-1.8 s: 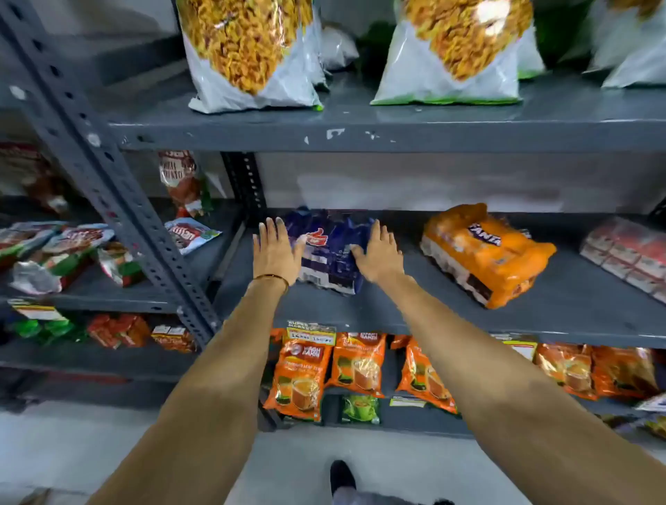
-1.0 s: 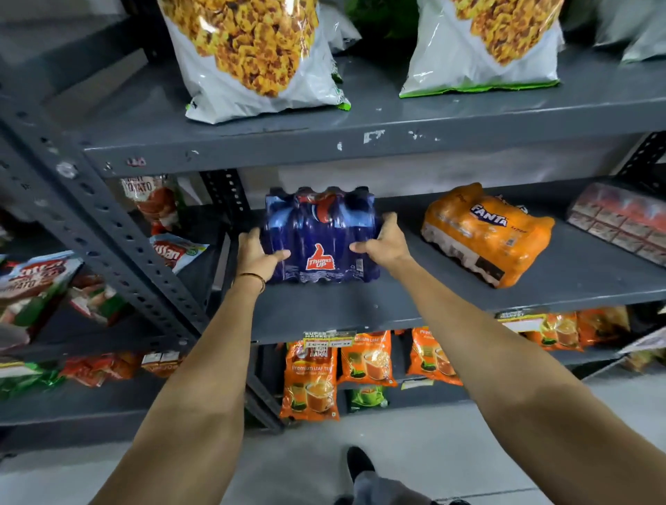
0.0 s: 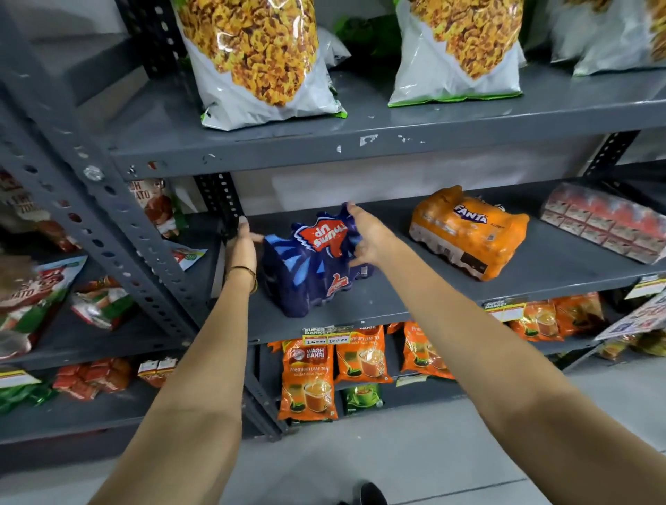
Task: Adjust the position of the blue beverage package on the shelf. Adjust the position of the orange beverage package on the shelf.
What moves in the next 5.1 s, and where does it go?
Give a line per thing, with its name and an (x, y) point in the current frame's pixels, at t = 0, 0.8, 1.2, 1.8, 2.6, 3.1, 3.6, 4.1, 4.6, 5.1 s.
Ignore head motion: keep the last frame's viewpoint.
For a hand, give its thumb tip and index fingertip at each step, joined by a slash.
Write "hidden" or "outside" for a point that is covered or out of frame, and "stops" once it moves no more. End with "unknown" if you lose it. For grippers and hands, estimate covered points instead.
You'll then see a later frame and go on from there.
blue Thums Up bottle pack: (315, 261) (313, 262) (322, 262) (324, 258) (309, 280) stops
orange Fanta bottle pack: (467, 232) (467, 232) (467, 232) (467, 232) (467, 232) (467, 232) (471, 230) (465, 227) (477, 220) (477, 221)
left hand: (243, 219)/(272, 240) (302, 202)/(289, 193) (282, 223)/(276, 225) (286, 237)/(283, 254) (265, 255)/(268, 271) (340, 199)/(313, 191) (455, 176)/(437, 189) (449, 200)/(433, 198) (435, 212)/(417, 212) (429, 183)/(432, 210)
right hand: (343, 204)/(348, 225) (316, 265)/(321, 260) (350, 246)/(347, 236) (364, 225)/(361, 246) (350, 245)/(346, 268) (471, 210)/(477, 226) (529, 208)/(510, 226) (500, 220)/(512, 219) (515, 229)/(533, 212) (551, 179)/(504, 204)

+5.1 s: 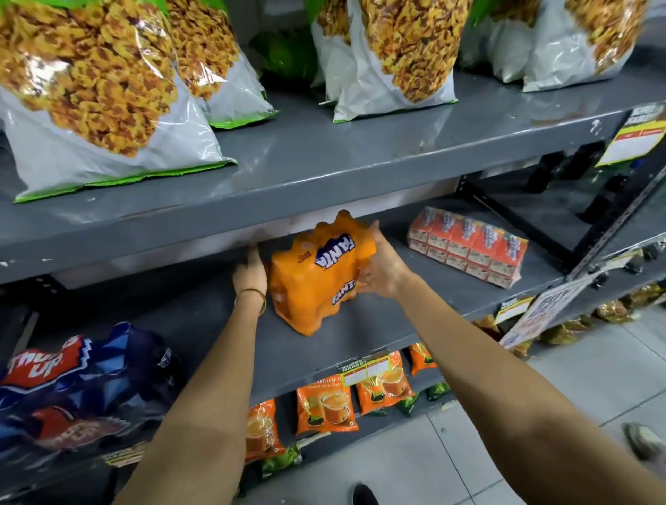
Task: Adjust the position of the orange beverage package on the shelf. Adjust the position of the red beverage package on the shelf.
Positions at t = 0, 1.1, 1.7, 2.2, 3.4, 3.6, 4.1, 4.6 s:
orange Fanta bottle pack: (323, 271) (327, 278) (325, 304) (331, 316) (335, 308) stops
left hand: (250, 239)/(270, 264) (289, 246)/(270, 229) (279, 275)/(271, 256) (286, 280)/(268, 251) (453, 223)/(418, 214) (453, 225)/(423, 217) (453, 222)/(441, 247) (455, 221)/(447, 225)
right hand: (375, 224)/(342, 251) (346, 236)/(364, 217) (350, 291)/(349, 249) (354, 284)/(366, 249) (497, 244)/(507, 252) (499, 245)/(507, 244) (536, 242)/(532, 223) (524, 243)/(520, 235)

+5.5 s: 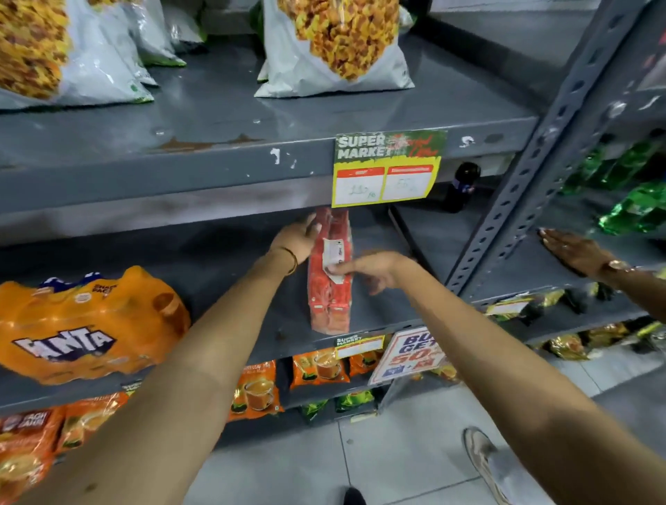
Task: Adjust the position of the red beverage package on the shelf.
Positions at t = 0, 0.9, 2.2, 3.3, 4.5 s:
red juice carton pack: (330, 271) (327, 275) (357, 296) (354, 295) (364, 295)
left hand: (320, 224)/(314, 215) (290, 262)/(281, 259) (315, 314)/(302, 276) (322, 309)/(297, 275) (187, 270)/(148, 239)
right hand: (325, 270)/(341, 265) (374, 252)/(377, 242) (407, 297)/(388, 261) (383, 297)/(402, 274) (287, 297)/(298, 246)

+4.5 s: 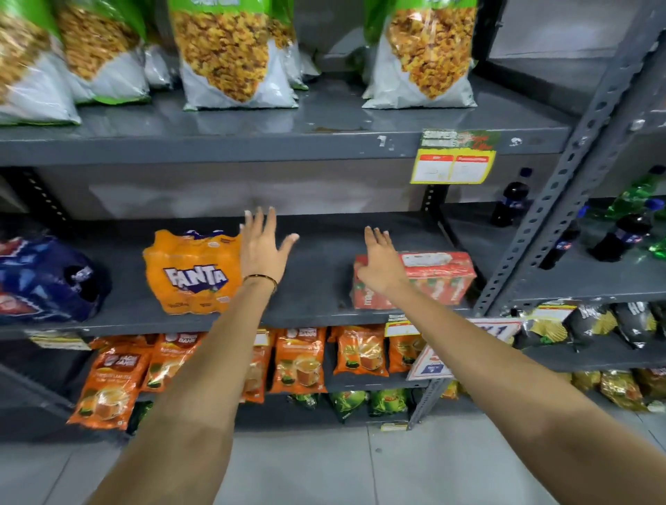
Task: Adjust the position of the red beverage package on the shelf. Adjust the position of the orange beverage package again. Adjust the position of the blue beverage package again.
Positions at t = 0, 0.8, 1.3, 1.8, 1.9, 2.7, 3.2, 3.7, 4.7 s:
blue Thums Up bottle pack: (47, 279) (47, 279) (47, 279) (47, 279) (47, 279) (47, 279) (47, 279) (47, 279) (67, 280)
orange Fanta bottle pack: (196, 272) (216, 274) (243, 274) (239, 275) (236, 274) (233, 275) stops
left hand: (292, 229)/(267, 205) (161, 244)/(160, 241) (191, 245)/(189, 241) (188, 243)/(190, 239) (187, 243)/(188, 239) (184, 247)/(184, 241) (186, 248)/(183, 242) (47, 230)/(49, 215) outside
right hand: (359, 263)/(370, 226) (235, 242)/(258, 240) (267, 243)/(286, 240) (264, 244)/(285, 241) (262, 244)/(283, 241) (260, 243)/(281, 240) (259, 244)/(286, 242) (110, 227)/(149, 213) (32, 255)/(65, 243)

